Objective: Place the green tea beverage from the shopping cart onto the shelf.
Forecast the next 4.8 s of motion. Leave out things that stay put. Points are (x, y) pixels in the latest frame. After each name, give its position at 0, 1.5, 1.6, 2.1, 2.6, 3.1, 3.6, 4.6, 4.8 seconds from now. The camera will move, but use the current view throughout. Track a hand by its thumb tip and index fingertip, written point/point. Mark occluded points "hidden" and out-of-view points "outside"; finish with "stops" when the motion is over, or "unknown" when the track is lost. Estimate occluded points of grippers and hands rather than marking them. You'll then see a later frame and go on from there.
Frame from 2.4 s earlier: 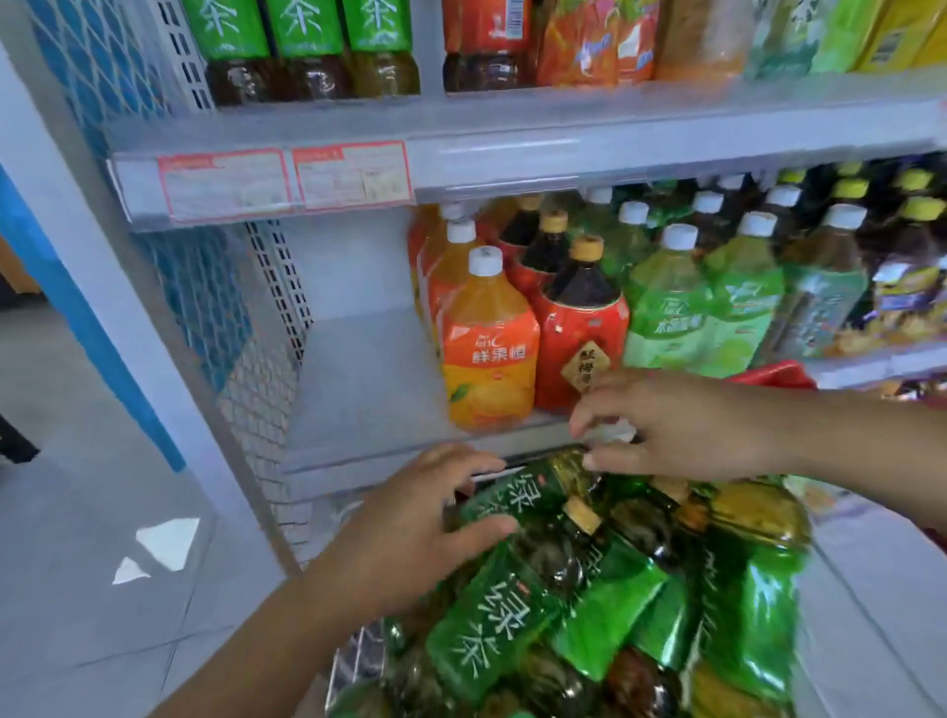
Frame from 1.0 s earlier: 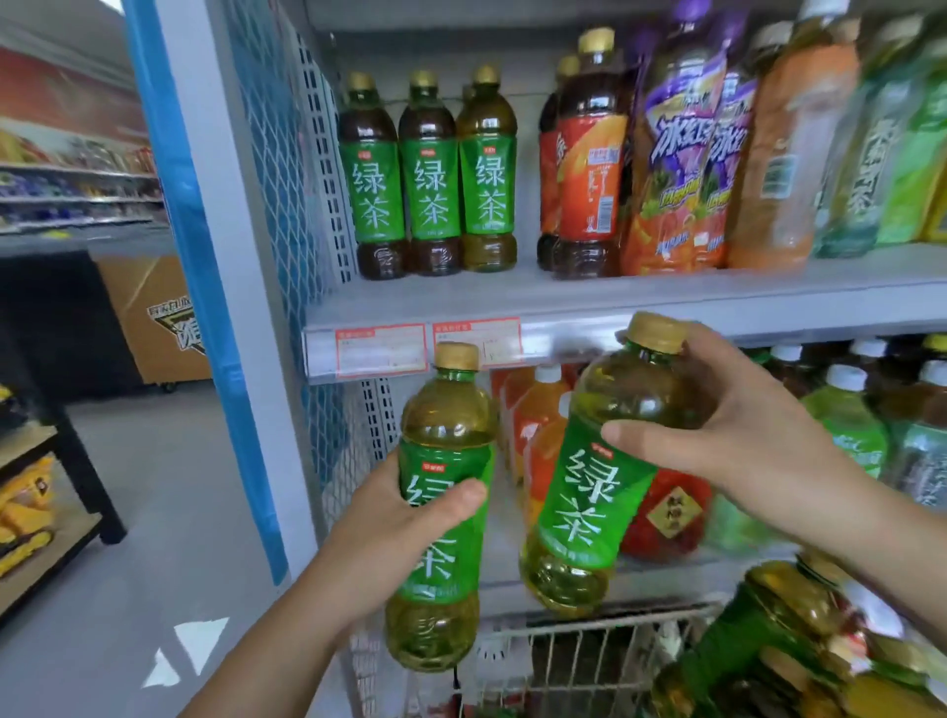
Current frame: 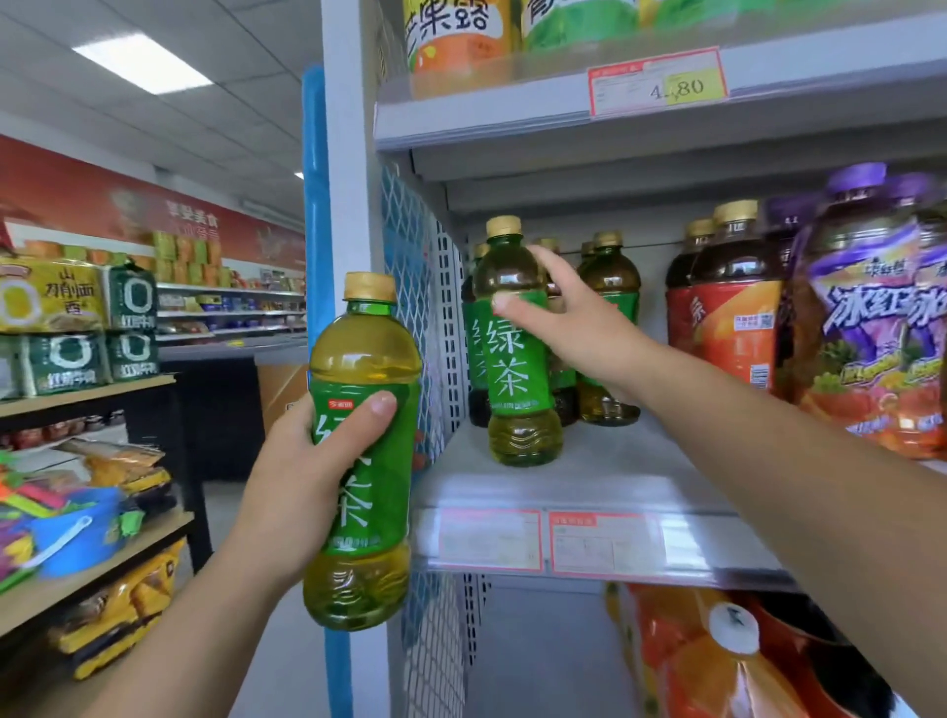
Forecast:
green tea bottle with yellow cap: (513, 343) hidden (484, 328) stops
green tea bottle with yellow cap: (361, 452) (520, 335) (551, 315) (566, 338) (553, 336) stops
green tea bottle with yellow cap: outside outside outside outside outside outside outside outside (566, 612)
left hand: (390, 410)/(401, 407) (572, 280)/(559, 290) (573, 332)/(540, 304) (554, 517)/(531, 479) (556, 520)/(535, 479) outside outside outside (674, 655)/(628, 568)
right hand: (492, 314)/(517, 248) (498, 422)/(526, 346) (531, 397)/(557, 327) (535, 381)/(577, 346) (531, 379)/(574, 356) (852, 687)/(827, 650) outside outside (902, 462)/(930, 338)

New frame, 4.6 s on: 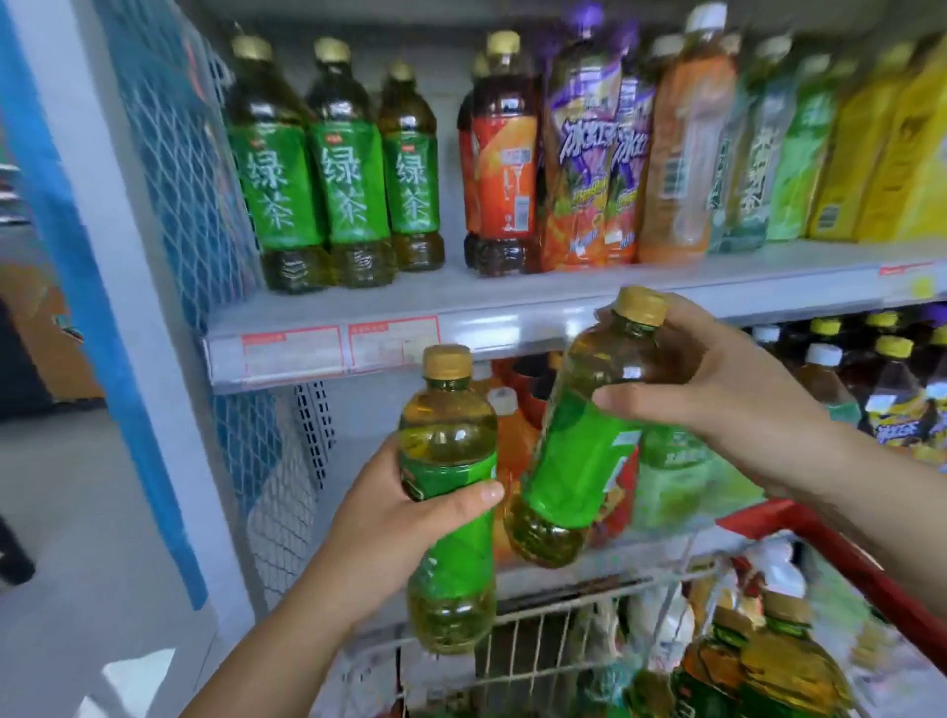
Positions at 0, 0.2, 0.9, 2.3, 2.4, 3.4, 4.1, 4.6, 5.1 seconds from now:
green tea bottle with yellow cap: (589, 429) (543, 227) (412, 156) (413, 172) (412, 171) (309, 93) stops
green tea bottle with yellow cap: (448, 500) (339, 372) (236, 300) (235, 298) (233, 296) (246, 124) (253, 169) (242, 143) (242, 143)
left hand: (497, 501)/(475, 447) (417, 375)/(397, 340) (280, 261)/(305, 266) (269, 262)/(297, 250) (268, 263)/(297, 247) (304, 59)/(298, 70) (157, 264)/(83, 215) (166, 270)/(90, 223) (597, 610)/(593, 544)
right hand: (603, 408)/(594, 326) (547, 216)/(570, 127) (411, 107)/(429, 69) (424, 227)/(450, 190) (425, 226)/(449, 188) (242, 215)/(287, 88) (238, 212)/(286, 156) (253, 211)/(312, 164) (650, 527)/(624, 484)

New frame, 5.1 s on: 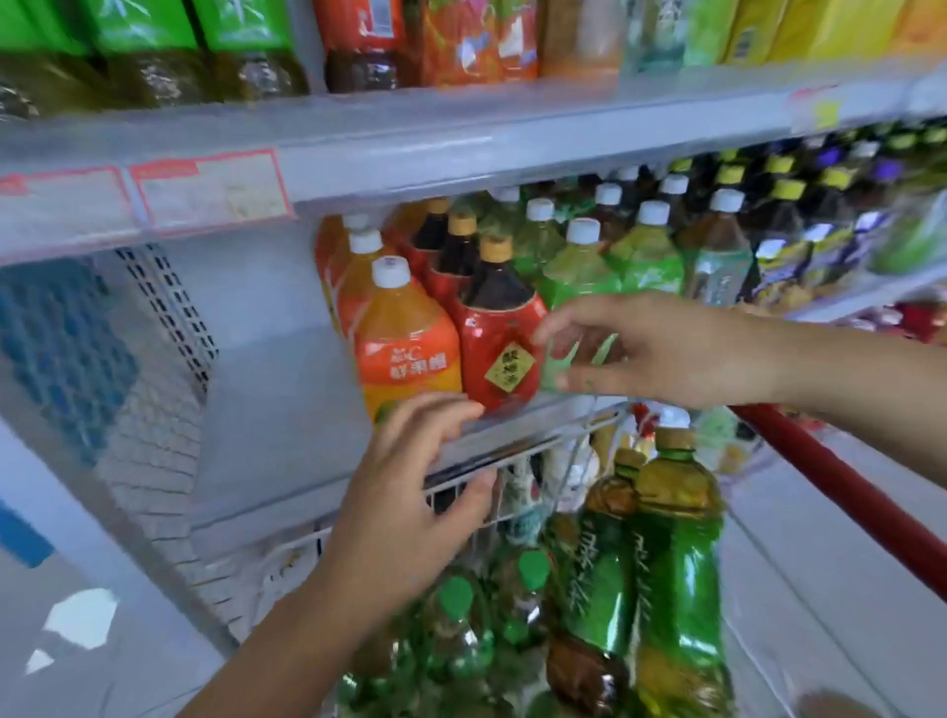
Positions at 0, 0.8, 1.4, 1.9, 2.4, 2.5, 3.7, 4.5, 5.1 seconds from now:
green tea bottle with yellow cap: (678, 577) (676, 588) (513, 310) outside outside outside outside stops
darker green tea bottle with yellow cap: (599, 585) (596, 581) (386, 373) outside outside outside outside outside (239, 34)
left hand: (499, 471)/(494, 407) (621, 579)/(611, 542) (440, 390)/(432, 321) outside outside outside outside (117, 119)/(116, 99) (236, 387)/(233, 340)
right hand: (552, 382)/(526, 343) (640, 566)/(618, 430) (510, 313)/(504, 211) outside outside outside outside outside (353, 318)/(345, 292)

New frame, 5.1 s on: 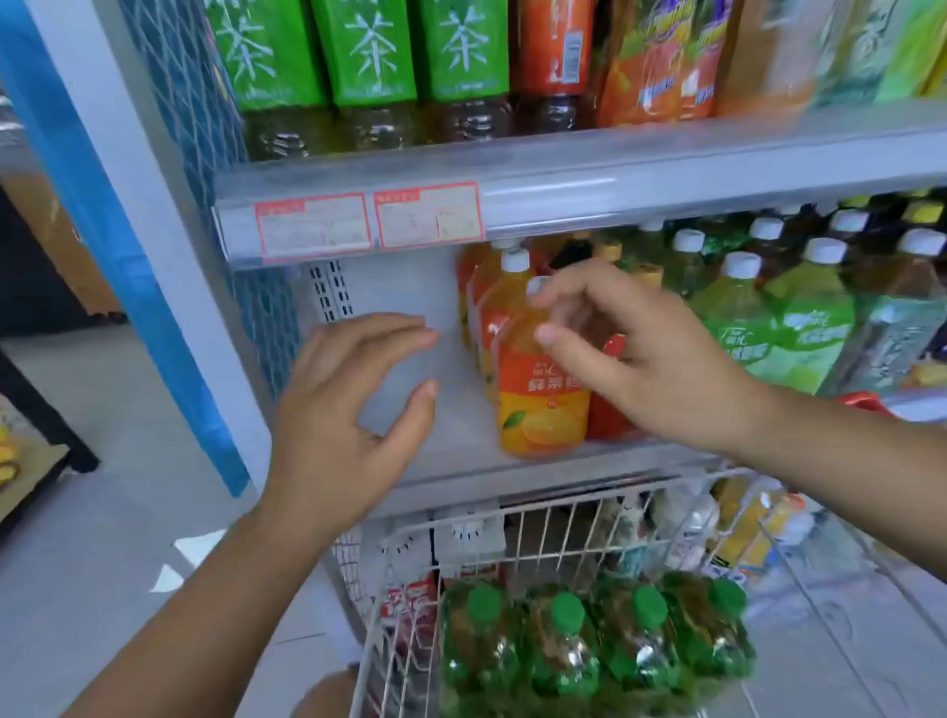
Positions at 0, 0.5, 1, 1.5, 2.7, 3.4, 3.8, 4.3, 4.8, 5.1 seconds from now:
wide plum green tea bottle with green cap: (481, 651) (461, 655) (400, 525) (356, 367) (352, 300) (345, 303) stops
wide plum green tea bottle with green cap: (559, 651) (559, 651) (559, 651) (559, 651) (559, 651) (559, 651) (532, 624) (430, 442) (386, 348) (418, 317)
left hand: (425, 377)/(427, 338) (411, 580)/(411, 530) (434, 577)/(433, 446) (391, 391)/(348, 312) (259, 380)/(210, 351) (518, 573)/(530, 529) (533, 669)/(544, 539) (456, 479)/(422, 376) (261, 373)/(182, 338) (258, 375)/(207, 344)
right hand: (536, 331)/(530, 307) (435, 633)/(452, 568) (402, 459)/(391, 452) (378, 428)/(400, 348) (355, 330)/(378, 298) (534, 608)/(559, 574) (520, 605)/(508, 580) (420, 544)/(460, 389) (383, 386)/(406, 328) (407, 343)/(452, 310)

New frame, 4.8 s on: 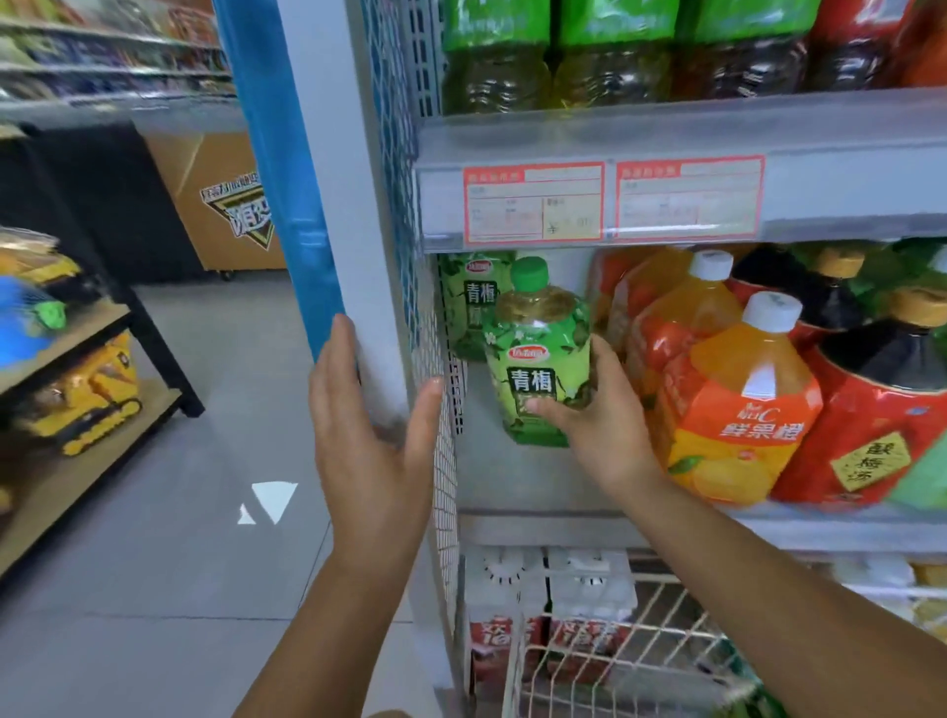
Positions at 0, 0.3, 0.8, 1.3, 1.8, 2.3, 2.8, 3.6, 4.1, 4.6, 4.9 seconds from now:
wide plum green tea bottle with green cap: (537, 355) (554, 318) (552, 298) (550, 295) (552, 286) stops
wide plum green tea bottle with green cap: outside outside outside outside outside outside (684, 494) (482, 327) (468, 313) stops
left hand: (420, 375)/(339, 324) (409, 374)/(357, 331) (404, 380)/(344, 332) (408, 377)/(350, 331) (779, 717)/(799, 643) outside/(749, 637) (690, 559)/(644, 415) (413, 387)/(356, 337) (413, 394)/(351, 345) (495, 500)/(449, 432) (830, 701)/(861, 642)
right hand: (526, 398)/(563, 334) (540, 346)/(594, 314) (548, 316)/(590, 307) (532, 345)/(575, 320) outside/(839, 683) outside (642, 618)/(668, 467) (469, 364)/(522, 322) (456, 353)/(498, 324) (689, 507)/(671, 497) outside

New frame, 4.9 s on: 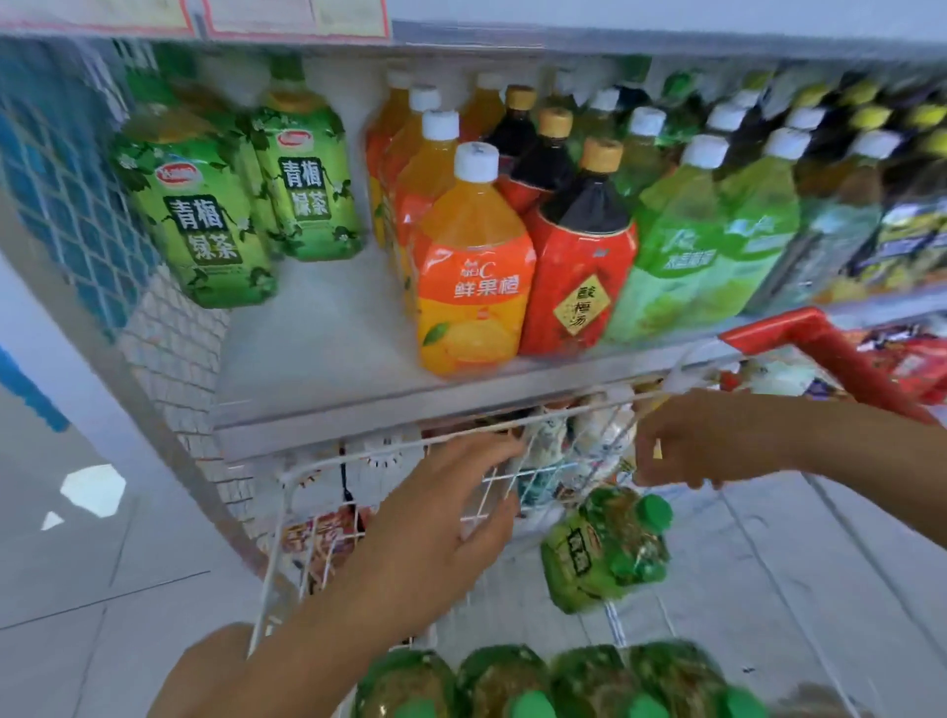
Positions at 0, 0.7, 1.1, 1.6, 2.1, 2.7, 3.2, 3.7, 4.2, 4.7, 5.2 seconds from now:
wide plum green tea bottle with green cap: (604, 548) (551, 537) (376, 381) (277, 239) (305, 207) (295, 203) (293, 189) stops
wide plum green tea bottle with green cap: (405, 688) (405, 688) hidden hidden hidden hidden outside (383, 601) (311, 342) (207, 258) (191, 238)
left hand: (525, 495)/(544, 443) (536, 597)/(523, 455) (404, 449)/(379, 343) (52, 287)/outside (67, 301)/outside (75, 305)/outside (332, 562)/(355, 523) (342, 665)/(391, 489) (322, 392)/(273, 252) outside (73, 313)/outside
right hand: (626, 480)/(645, 480) (543, 496)/(537, 480) (404, 524)/(428, 315) (262, 301)/(316, 224) (290, 242)/(349, 204) (292, 275)/(355, 224) outside/(365, 701) (377, 594)/(349, 576) (277, 447)/(310, 268) (183, 309)/(237, 218) (171, 279)/(244, 208)

